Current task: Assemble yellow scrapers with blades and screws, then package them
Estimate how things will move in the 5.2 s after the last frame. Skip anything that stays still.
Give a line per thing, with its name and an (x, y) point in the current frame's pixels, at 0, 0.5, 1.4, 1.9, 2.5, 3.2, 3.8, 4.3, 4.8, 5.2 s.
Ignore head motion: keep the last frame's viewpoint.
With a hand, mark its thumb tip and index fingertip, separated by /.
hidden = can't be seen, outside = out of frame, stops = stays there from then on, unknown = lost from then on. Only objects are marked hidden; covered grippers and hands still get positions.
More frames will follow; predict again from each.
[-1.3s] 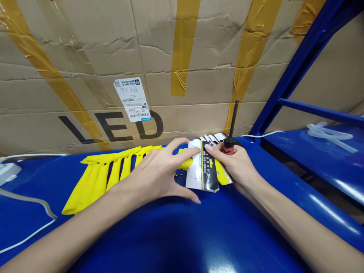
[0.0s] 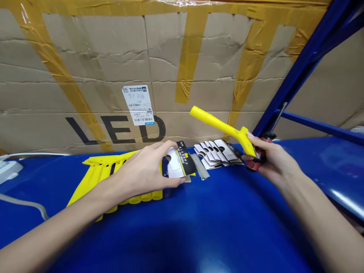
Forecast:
red and black screwdriver: (264, 144) (269, 143) (214, 165) (220, 163) (215, 165) (214, 166) (209, 161) (217, 158) (218, 158) (217, 162)
black and white packaging card: (179, 161) (222, 149) (209, 148) stops
yellow scraper handle: (222, 126) (225, 128) (143, 190) (141, 191) (140, 194) (142, 196) (146, 203) (149, 208) stops
yellow clamp plate: (248, 143) (248, 140) (172, 156) (169, 156) (168, 156) (168, 157) (163, 158) (168, 161) stops
left hand: (187, 179)/(180, 150) (230, 166)/(218, 143) (175, 167)/(174, 162) (168, 166)/(166, 153) (166, 166)/(159, 152) (166, 166)/(158, 153) (168, 164)/(160, 152) (173, 167)/(165, 155) (175, 166)/(169, 156) (172, 165)/(165, 152)
right hand: (243, 135)/(247, 139) (247, 132)/(253, 144) (203, 170)/(206, 161) (222, 167)/(217, 160) (215, 161)/(212, 163) (215, 159)/(215, 168) (216, 157)/(218, 154) (227, 151)/(224, 141) (227, 150)/(224, 145) (227, 151)/(223, 150)

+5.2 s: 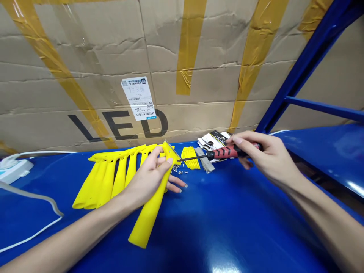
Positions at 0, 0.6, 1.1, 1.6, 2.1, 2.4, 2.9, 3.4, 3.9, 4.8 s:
red and black screwdriver: (222, 153) (222, 150) (223, 149) (222, 150) (221, 151) (222, 151) (226, 148) (228, 145) (229, 147) (226, 148)
yellow scraper handle: (154, 199) (153, 198) (152, 199) (151, 200) (150, 197) (151, 196) (148, 198) (176, 165) (151, 190) (151, 194)
yellow clamp plate: (172, 153) (172, 153) (173, 153) (171, 152) (171, 152) (172, 151) (175, 149) (186, 165) (177, 157) (178, 158)
metal scraper blade: hidden hidden hidden hidden hidden hidden hidden (190, 162) (180, 154) (181, 156)
left hand: (174, 159)/(167, 146) (174, 159)/(166, 146) (175, 159)/(163, 146) (174, 157)/(163, 145) (174, 158)/(161, 146) (177, 158)/(163, 146) (181, 159)/(175, 146) (178, 174)/(186, 169) (181, 157)/(171, 153) (180, 160)/(170, 156)
right hand: (232, 142)/(228, 140) (231, 141)/(227, 136) (233, 142)/(233, 135) (234, 138)/(231, 141) (229, 144)/(231, 130) (229, 141)/(231, 137) (233, 137)/(235, 136) (234, 134)/(240, 136) (239, 133)/(243, 135) (234, 135)/(236, 139)

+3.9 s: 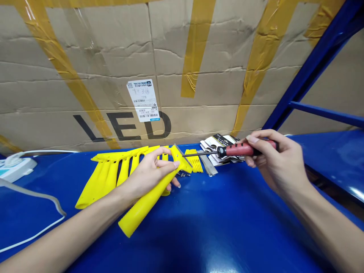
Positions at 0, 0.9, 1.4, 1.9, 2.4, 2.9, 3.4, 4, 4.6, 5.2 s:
yellow scraper handle: (155, 193) (155, 197) (156, 213) (155, 212) (155, 211) (154, 206) stops
right hand: (245, 137)/(249, 139) (240, 139)/(241, 144) (245, 142)/(242, 143) (247, 143)/(239, 134) (245, 147)/(243, 132) (244, 149)/(237, 136) (245, 149)/(243, 130) (247, 145)/(241, 130) (245, 149)/(249, 124) (246, 151)/(248, 129)

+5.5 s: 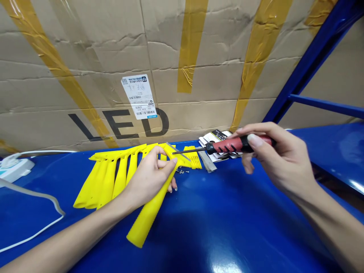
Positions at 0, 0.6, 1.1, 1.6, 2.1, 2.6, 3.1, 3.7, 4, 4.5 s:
red and black screwdriver: (226, 146) (227, 150) (230, 143) (227, 147) (224, 150) (222, 158) (187, 150) (171, 154) (184, 155) (222, 143)
yellow scraper handle: (154, 202) (154, 204) (149, 200) (170, 155) (169, 155) (173, 160) (155, 154) (131, 182) (135, 185) (135, 185)
yellow clamp plate: (179, 155) (178, 158) (176, 150) (181, 155) (179, 156) (184, 157) (167, 152) (155, 155) (166, 160) (193, 146)
metal scraper blade: (181, 153) (181, 156) (178, 144) (185, 153) (182, 153) (188, 155) (177, 157) (165, 159) (176, 159) (213, 150)
left hand: (180, 159)/(171, 156) (182, 161)/(173, 158) (180, 159)/(171, 153) (175, 166)/(182, 165) (172, 166)/(179, 163) (171, 166)/(175, 165) (151, 159)/(152, 148) (133, 154)/(132, 149) (168, 154)/(166, 156) (195, 140)/(195, 143)
right hand: (244, 140)/(240, 134) (243, 142)/(241, 134) (245, 132)/(248, 127) (234, 134)/(241, 136) (232, 138)/(238, 139) (210, 153)/(207, 148) (163, 155)/(177, 156) (153, 153)/(166, 159) (163, 164)/(178, 166) (217, 153)/(222, 156)

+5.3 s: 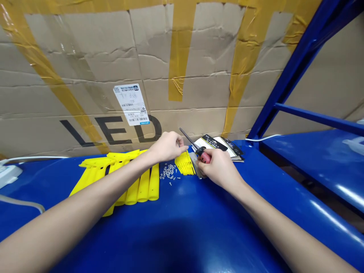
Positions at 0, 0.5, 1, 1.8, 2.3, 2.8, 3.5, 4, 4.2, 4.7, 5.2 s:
red and black screwdriver: (203, 155) (183, 168) (179, 179) (178, 193) (176, 191) (178, 191) (182, 192) stops
yellow clamp plate: (184, 159) (177, 162) (177, 162) (177, 162) (177, 162) (177, 162) (177, 162) (177, 162) (177, 162) (177, 162) hidden
left hand: (188, 149)/(183, 152) (134, 168)/(134, 169) (141, 188)/(136, 197) (122, 195)/(127, 195) (128, 196)/(132, 181) (130, 200)/(136, 190) (132, 202)/(138, 194) (133, 203)/(139, 194) (131, 200)/(139, 193) (134, 156)/(134, 161) (127, 165)/(135, 165)
right hand: (199, 162)/(204, 165) (179, 171)/(178, 157) (176, 183)/(172, 175) (170, 184)/(183, 198) (173, 180)/(185, 192) (176, 180)/(188, 191) (186, 179)/(184, 182) (186, 179)/(186, 180) (186, 180)/(186, 180) (184, 178)/(184, 181) (154, 163)/(156, 160)

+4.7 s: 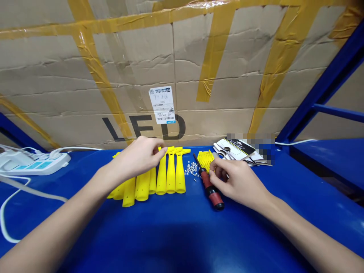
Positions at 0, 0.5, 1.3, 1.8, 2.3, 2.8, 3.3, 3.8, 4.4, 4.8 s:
yellow scraper handle: (180, 172) (180, 173) (184, 170) (199, 172) (198, 172) (178, 159) (192, 162) (186, 161) (181, 157) (181, 159)
metal scraper blade: (219, 161) (219, 161) (219, 161) (219, 161) (219, 161) (219, 161) (222, 164) (221, 164) (208, 156) (206, 159)
left hand: (168, 149)/(166, 155) (159, 158)/(164, 159) (147, 167)/(144, 161) (159, 158)/(150, 159) (192, 148)/(185, 163) (201, 134)/(195, 151) (213, 164)/(203, 166) (209, 164)/(200, 164) (195, 161)/(195, 159) (193, 163)/(191, 166)
right hand: (213, 174)/(214, 177) (180, 158)/(182, 156) (176, 159)/(180, 153) (190, 157)/(193, 152) (187, 159)/(198, 158) (223, 150)/(223, 153) (232, 167)/(232, 163) (227, 171)/(227, 165) (207, 166)/(211, 160) (202, 164)/(208, 164)

